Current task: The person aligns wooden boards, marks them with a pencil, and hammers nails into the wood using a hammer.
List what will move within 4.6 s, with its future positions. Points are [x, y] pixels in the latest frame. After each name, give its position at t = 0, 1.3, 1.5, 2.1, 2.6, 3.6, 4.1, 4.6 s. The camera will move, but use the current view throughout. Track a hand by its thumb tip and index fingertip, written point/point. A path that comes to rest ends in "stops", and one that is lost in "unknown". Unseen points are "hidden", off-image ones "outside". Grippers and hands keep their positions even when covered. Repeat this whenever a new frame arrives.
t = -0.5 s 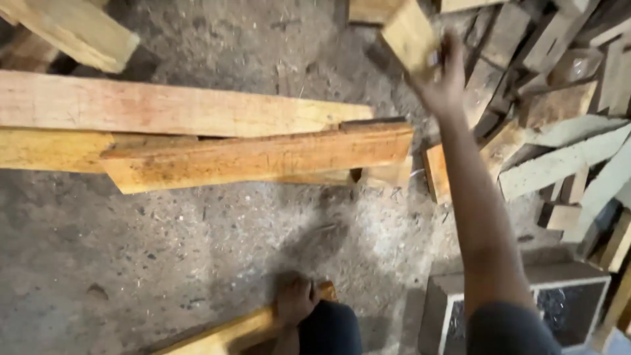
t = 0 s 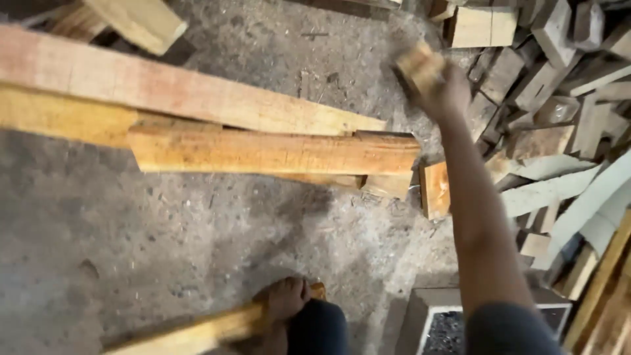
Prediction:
long yellow wooden board: [207, 333] outside outside outside [196, 352] [188, 336] stops
short tan wood block: [416, 73] outside outside [335, 342] [318, 332] [285, 315] stops
short orange wood block: [422, 61] outside stops
dark pencil: hidden outside [381, 354] [371, 327] [341, 341] [316, 346] stops
left hand: [302, 291]/[294, 290] outside outside/[226, 354] outside/[221, 331] outside/[227, 330] outside [294, 347]/[293, 342] [297, 334]/[296, 325]
right hand: [409, 101]/[446, 64] outside/[366, 354] outside/[373, 354] [351, 336]/[362, 320] outside/[329, 351] outside outside outside

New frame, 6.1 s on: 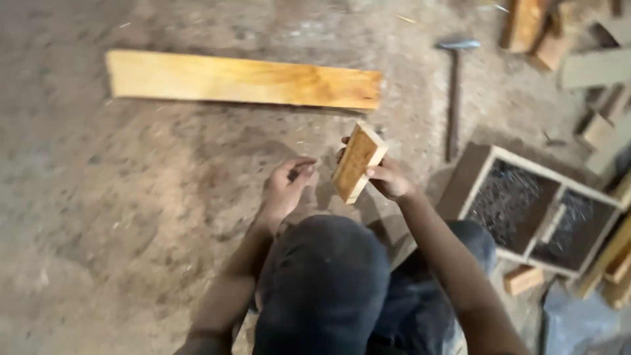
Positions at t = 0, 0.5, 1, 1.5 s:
long yellow wooden board: [245, 81] [245, 81] [257, 103] [265, 109]
short orange wood block: [359, 162] [242, 149] [151, 177] [113, 114]
left hand: [310, 168]/[311, 162] [212, 169]/[222, 169] [145, 193]/[139, 186] [81, 108]/[99, 119]
right hand: [365, 172]/[347, 142] [245, 172]/[247, 134] [241, 134]/[233, 83] [253, 133]/[248, 90]

